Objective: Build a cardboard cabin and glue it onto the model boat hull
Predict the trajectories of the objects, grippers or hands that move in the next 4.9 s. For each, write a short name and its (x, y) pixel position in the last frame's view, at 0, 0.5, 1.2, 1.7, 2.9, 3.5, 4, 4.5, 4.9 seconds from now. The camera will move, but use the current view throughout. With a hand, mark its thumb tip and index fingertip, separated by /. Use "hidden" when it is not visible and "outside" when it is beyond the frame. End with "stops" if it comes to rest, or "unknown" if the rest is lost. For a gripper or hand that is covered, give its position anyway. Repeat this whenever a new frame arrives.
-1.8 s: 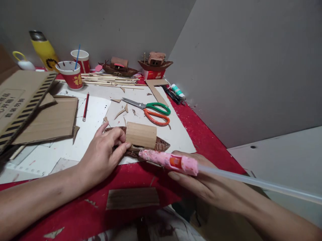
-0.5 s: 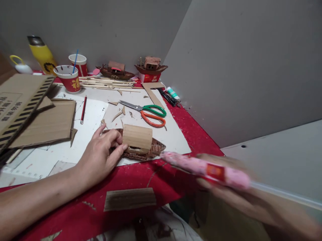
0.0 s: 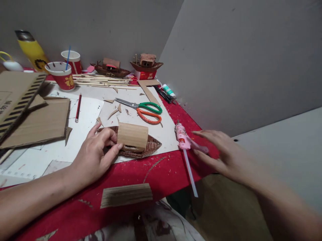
brown model boat hull: (133, 147) (127, 150) (129, 148) (129, 147) (126, 148) (131, 153) (133, 152) (130, 123) (117, 122)
curved cardboard cabin: (132, 136) (132, 137) (136, 131) (137, 129) (136, 144) (137, 145) (136, 145) (133, 118) (122, 116)
left hand: (118, 145)/(115, 146) (117, 146)/(113, 150) (120, 149)/(118, 146) (122, 149)/(116, 145) (121, 154)/(116, 153) (124, 155)/(125, 141) (123, 154)/(128, 132) (109, 109)/(128, 106) (102, 101)/(123, 99)
right hand: (192, 150)/(188, 138) (138, 161)/(140, 150) (136, 156)/(136, 152) (134, 155)/(136, 150) (149, 138)/(140, 135) (143, 138)/(142, 141) (140, 143)/(147, 143) (140, 126)/(146, 125) (134, 132)/(129, 128)

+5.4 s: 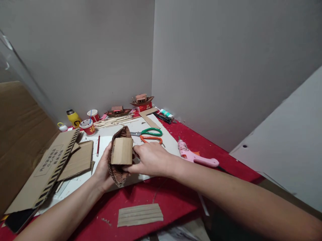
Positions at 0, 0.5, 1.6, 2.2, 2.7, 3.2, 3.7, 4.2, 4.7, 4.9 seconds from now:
brown model boat hull: (120, 158) (125, 166) (125, 170) (123, 160) (125, 160) (126, 160) (119, 159) (125, 168) (129, 164) (128, 160)
curved cardboard cabin: (122, 151) (126, 159) (129, 162) (124, 153) (126, 154) (127, 155) (119, 152) (127, 160) (129, 158) (127, 156)
left hand: (114, 143)/(129, 147) (123, 147)/(138, 157) (124, 153)/(137, 162) (115, 147)/(126, 145) unknown
right hand: (125, 168)/(137, 160) (136, 158)/(132, 153) (143, 157)/(140, 161) (139, 147)/(134, 140) (135, 165)/(129, 140) (135, 166)/(129, 143) (141, 140)/(138, 129) (138, 160)/(139, 160) (137, 160)/(140, 161) (137, 158)/(139, 158)

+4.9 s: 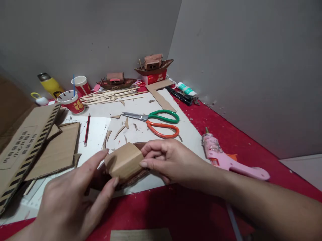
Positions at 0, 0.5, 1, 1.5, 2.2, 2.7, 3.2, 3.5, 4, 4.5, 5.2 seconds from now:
brown model boat hull: (124, 170) (124, 169) (123, 163) (122, 165) (121, 167) (121, 164) (120, 168) (122, 167) (119, 159) (125, 167) (127, 191)
curved cardboard cabin: (124, 162) (123, 160) (125, 160) (125, 162) (125, 162) (125, 159) (122, 162) (124, 163) (117, 151) (124, 164) (132, 184)
left hand: (112, 181)/(107, 153) (115, 184)/(119, 159) (112, 190)/(125, 167) (111, 195)/(128, 172) (116, 190)/(127, 170) (115, 185)/(125, 168) (112, 182)/(113, 165) (115, 163)/(106, 137) (115, 157)/(100, 133) (125, 190)/(101, 138) (117, 144)/(147, 152)
right hand: (139, 163)/(143, 163) (137, 161)/(139, 160) (144, 167)/(140, 177) (141, 170)/(127, 153) (141, 165)/(128, 143) (144, 164)/(132, 139) (144, 179)/(121, 151) (143, 176)/(122, 152) (156, 146)/(149, 124) (154, 131)/(137, 128) (155, 128)/(140, 126)

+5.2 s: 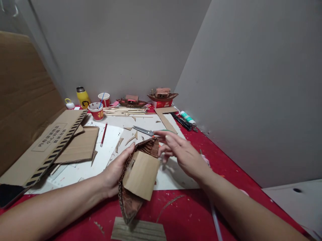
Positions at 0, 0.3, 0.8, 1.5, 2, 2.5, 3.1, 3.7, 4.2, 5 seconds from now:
brown model boat hull: (138, 179) (136, 175) (137, 177) (132, 168) (129, 160) (131, 166) (135, 171) (137, 175) (137, 178) (137, 178)
curved cardboard cabin: (142, 175) (140, 173) (142, 178) (135, 159) (129, 151) (133, 156) (141, 164) (142, 168) (142, 173) (142, 172)
left hand: (136, 143)/(155, 155) (136, 144)/(148, 150) (141, 147)/(152, 149) (129, 140)/(146, 151) (122, 138)/(142, 146) (125, 140)/(142, 150) (131, 140)/(144, 144) (132, 142)/(148, 148) (133, 145)/(145, 148) (133, 145)/(148, 148)
right hand: (165, 136)/(153, 135) (161, 148)/(154, 148) (146, 164)/(142, 170) (158, 151)/(155, 144) (142, 172)/(148, 166) (144, 173)/(148, 182) (135, 188)/(140, 152) (132, 185)/(136, 152) (132, 186)/(135, 152) (136, 182)/(135, 152)

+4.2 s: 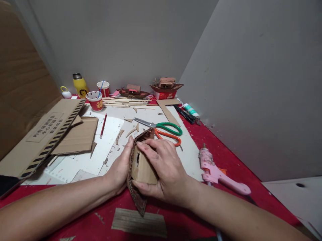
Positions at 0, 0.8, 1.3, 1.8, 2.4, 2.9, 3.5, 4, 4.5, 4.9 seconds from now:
brown model boat hull: (138, 171) (138, 171) (139, 172) (139, 171) (139, 170) (131, 154) (132, 163) (136, 157) (142, 149) (147, 132)
curved cardboard cabin: (144, 166) (144, 166) (144, 167) (143, 167) (143, 163) (132, 147) (137, 153) (140, 152) (140, 147) (141, 140)
right hand: (134, 180)/(137, 145) (137, 176)/(138, 144) (138, 176)/(139, 147) (137, 176)/(139, 147) (137, 174)/(138, 143) (160, 154)/(163, 129) (158, 158)/(155, 125) (155, 160)/(143, 135) (153, 154)/(144, 132) (153, 151)/(146, 132)

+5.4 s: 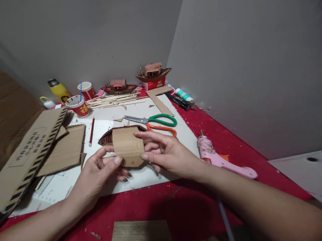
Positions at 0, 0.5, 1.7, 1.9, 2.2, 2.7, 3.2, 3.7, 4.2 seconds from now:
curved cardboard cabin: (128, 147) (125, 145) (130, 126) (130, 125) (129, 122) (128, 120) (128, 120) (129, 121) (135, 126)
green and orange scissors: (152, 122) (151, 123) (181, 132) (173, 126) (167, 125) (164, 124) (164, 125) (165, 129) (171, 133)
left hand: (125, 156)/(121, 152) (124, 150)/(126, 147) (123, 128)/(133, 123) (123, 126)/(133, 122) (127, 123)/(133, 120) (126, 122)/(132, 121) (127, 123)/(133, 122) (129, 124)/(133, 122) (134, 131)/(139, 130)
right hand: (141, 158)/(133, 136) (167, 130)/(161, 127) (179, 139)/(184, 123) (171, 134)/(177, 118) (164, 132)/(171, 115) (162, 131)/(165, 118) (161, 130)/(166, 120) (164, 135)/(174, 131) (172, 142)/(188, 136)

